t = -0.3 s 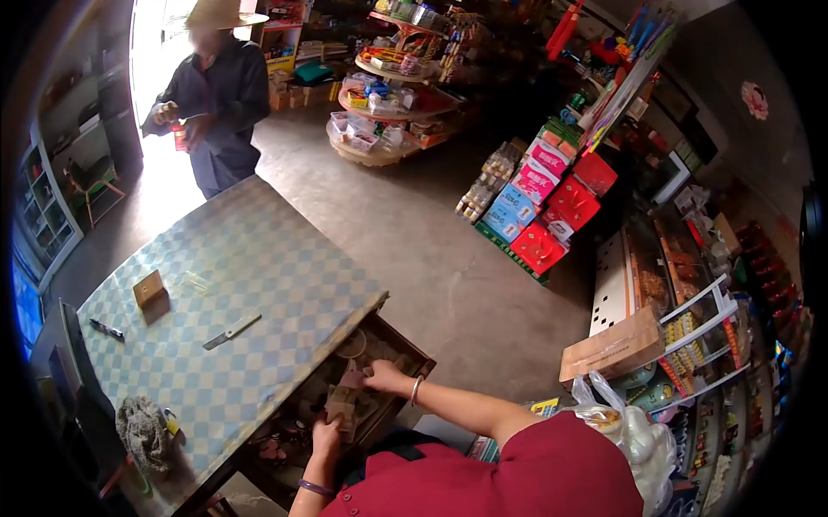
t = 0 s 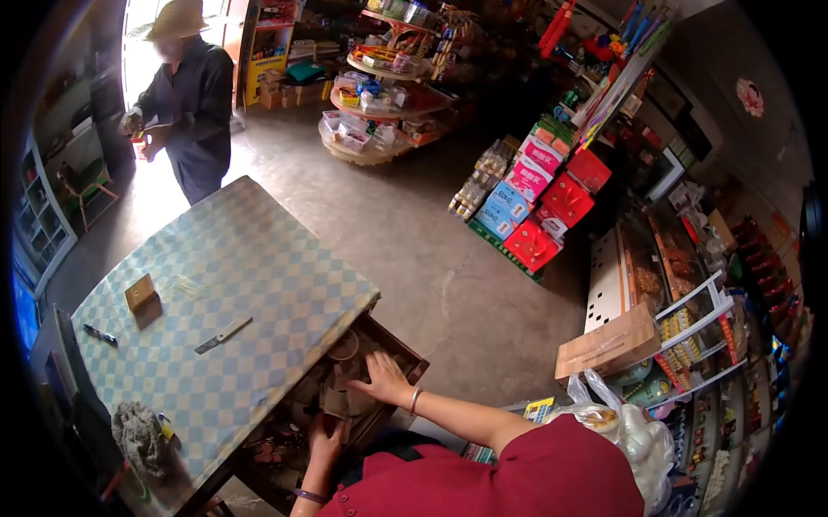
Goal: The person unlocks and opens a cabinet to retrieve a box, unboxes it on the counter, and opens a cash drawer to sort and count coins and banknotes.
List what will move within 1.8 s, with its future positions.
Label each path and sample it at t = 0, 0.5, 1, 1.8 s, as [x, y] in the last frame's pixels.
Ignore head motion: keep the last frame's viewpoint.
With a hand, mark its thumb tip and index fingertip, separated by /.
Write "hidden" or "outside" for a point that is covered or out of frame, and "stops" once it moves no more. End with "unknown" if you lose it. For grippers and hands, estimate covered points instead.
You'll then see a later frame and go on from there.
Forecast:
wooden cash drawer: [339, 411] [339, 411] [344, 405] [313, 393]
left hand: [344, 422]/[327, 410] [333, 426]/[325, 418] [318, 471]/[310, 459] [250, 462]/[226, 447]
right hand: [353, 382]/[368, 357] [368, 372]/[371, 357] [405, 401]/[408, 413] [338, 382]/[338, 389]

